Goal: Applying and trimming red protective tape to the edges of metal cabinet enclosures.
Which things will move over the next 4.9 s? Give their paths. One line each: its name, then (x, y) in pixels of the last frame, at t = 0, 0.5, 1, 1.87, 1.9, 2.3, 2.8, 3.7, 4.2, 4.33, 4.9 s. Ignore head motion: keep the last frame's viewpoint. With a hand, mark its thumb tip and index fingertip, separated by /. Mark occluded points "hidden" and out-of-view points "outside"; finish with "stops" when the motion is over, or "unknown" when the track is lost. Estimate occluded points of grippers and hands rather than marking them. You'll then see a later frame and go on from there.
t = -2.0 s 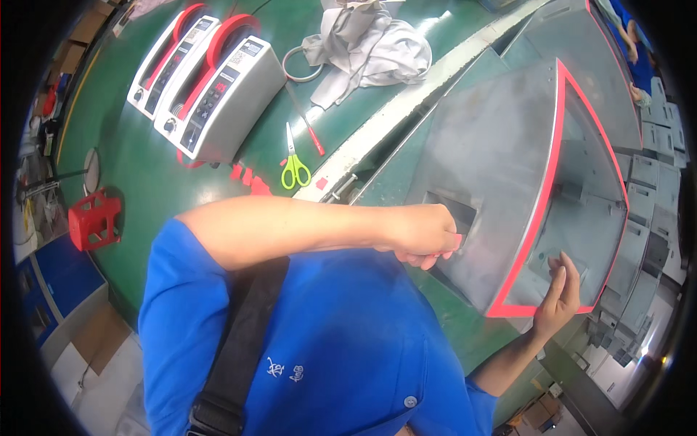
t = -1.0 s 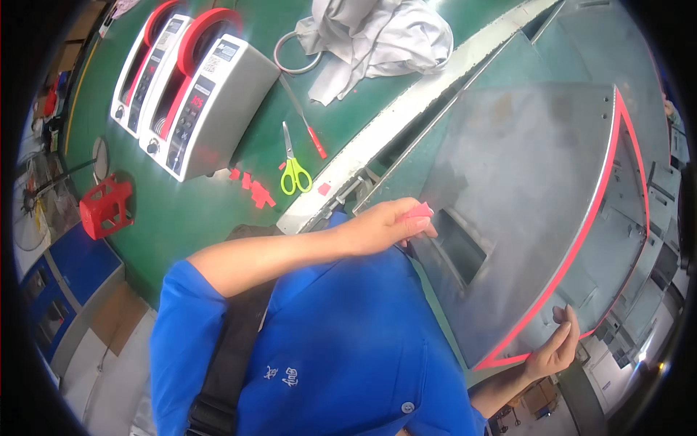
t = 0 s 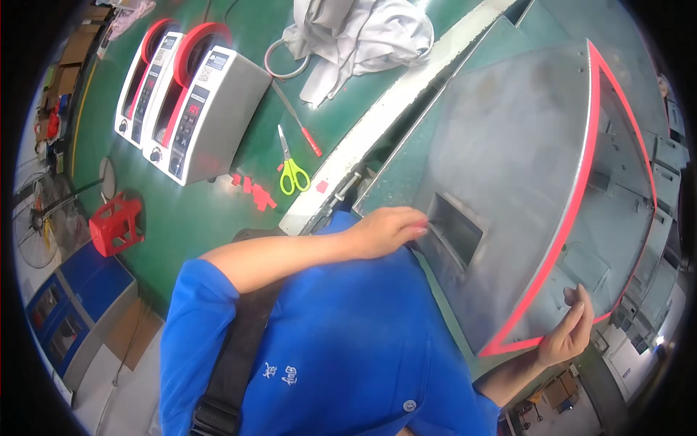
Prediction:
grey metal cabinet with red-taped rim: (534, 196) (535, 192) (533, 193) (533, 191) (533, 192) (532, 192) (534, 194) (547, 197) (556, 201) (566, 215) (598, 263)
red utility knife: (419, 225) (432, 239) (425, 238) (423, 229) (426, 238) (448, 274) (417, 223) (449, 255) (441, 235) (423, 241) (422, 279)
left hand: (423, 234)/(426, 225) (417, 241)/(424, 234) (408, 242)/(413, 235) (405, 238)/(422, 234) (405, 239)/(422, 235) (421, 268)/(436, 264) (405, 226)/(411, 224) (469, 259)/(471, 249) (458, 225)/(466, 208) (437, 273)/(452, 233) (442, 307)/(441, 228)
right hand: (580, 305)/(583, 287) (580, 305)/(583, 286) (579, 307)/(582, 289) (579, 309)/(580, 290) (579, 309)/(580, 290) (578, 309)/(580, 291) (579, 308)/(581, 289) (580, 299)/(581, 284) (581, 303)/(584, 289) (575, 312)/(578, 300) (600, 300)/(608, 291)

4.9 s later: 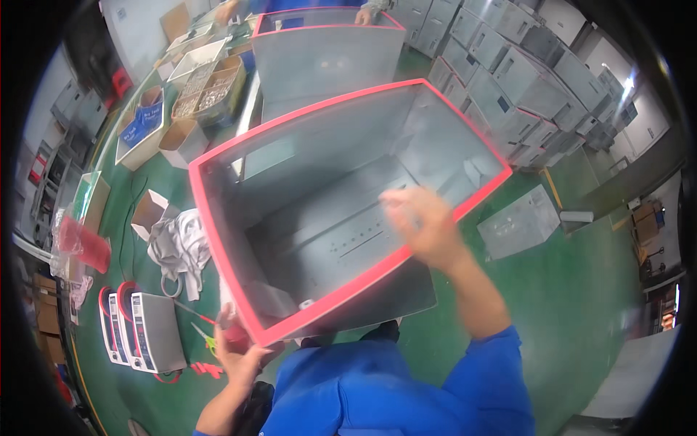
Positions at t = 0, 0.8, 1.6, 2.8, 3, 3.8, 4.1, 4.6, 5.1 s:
grey metal cabinet with red-taped rim: (338, 207) (414, 219) (500, 188) (495, 192) (495, 192) (500, 191) (496, 193) stops
red utility knife: (234, 334) (221, 372) (512, 198) (461, 258) (462, 254) (457, 238) (461, 234) (478, 234) (494, 237)
left hand: (272, 344)/(226, 303) (198, 332)/(199, 331) (510, 245)/(516, 210) (518, 234)/(508, 211) (512, 236)/(509, 209) (508, 236)/(513, 209) (506, 239)/(508, 211) stops
right hand: (394, 209)/(390, 196) (490, 226)/(492, 226) (510, 195)/(501, 199) (462, 260)/(457, 255) (463, 255)/(461, 249) (459, 241)/(457, 237) (463, 237)/(465, 231) (481, 236)/(481, 231) (498, 240)/(498, 233)

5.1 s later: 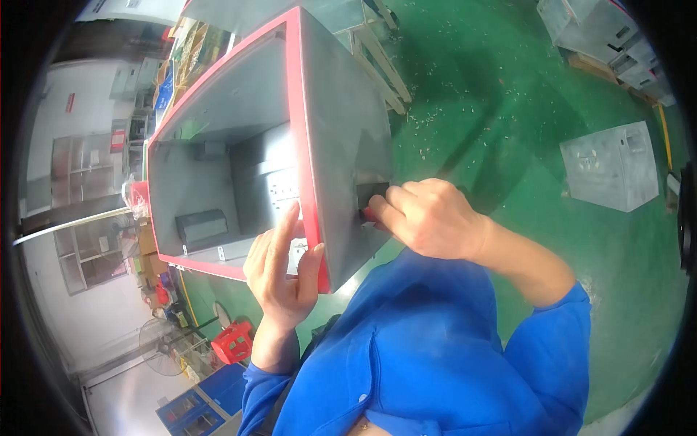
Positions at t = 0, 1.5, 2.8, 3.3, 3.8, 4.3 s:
grey metal cabinet with red-taped rim: (274, 161) (293, 140) (285, 144) stops
red utility knife: (369, 214) (396, 236) (402, 248) (389, 249) (388, 247) (387, 243)
left hand: (314, 245)/(292, 205) (311, 251)/(277, 220) (314, 241)/(291, 213) stops
right hand: (387, 220)/(386, 206) (384, 221)/(396, 250) (370, 231)/(389, 252) (372, 235)/(385, 253) (368, 232)/(386, 253) (367, 231)/(387, 249)

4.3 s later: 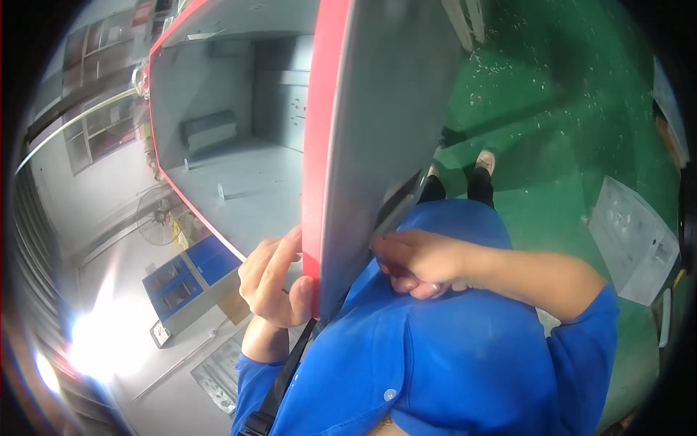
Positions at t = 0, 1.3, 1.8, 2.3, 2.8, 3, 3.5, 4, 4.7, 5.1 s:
grey metal cabinet with red-taped rim: (305, 131) (306, 128) (305, 130) (305, 141) (312, 149) (303, 149) (287, 162) (336, 131) (316, 133) (323, 134)
red utility knife: (390, 264) (389, 253) (388, 261) (433, 212) (399, 261) (406, 268) (409, 264) (407, 248) (376, 252) (390, 258)
left hand: (314, 273)/(293, 228) (314, 276)/(293, 229) (313, 273)/(291, 228) (310, 270)/(289, 226) (304, 261)/(289, 226) (310, 259)/(297, 226) (315, 260)/(299, 228) (268, 277)/(262, 235) (256, 285)/(253, 242) (284, 277)/(268, 233)
right hand: (376, 241)/(387, 269) (377, 237)/(392, 269) (375, 244)/(395, 274) (427, 213)/(429, 230) (391, 274)/(385, 246) (402, 266)/(393, 242) (407, 254)/(382, 247) (407, 256)/(398, 256) (381, 256)/(380, 262) (381, 238)/(388, 270)

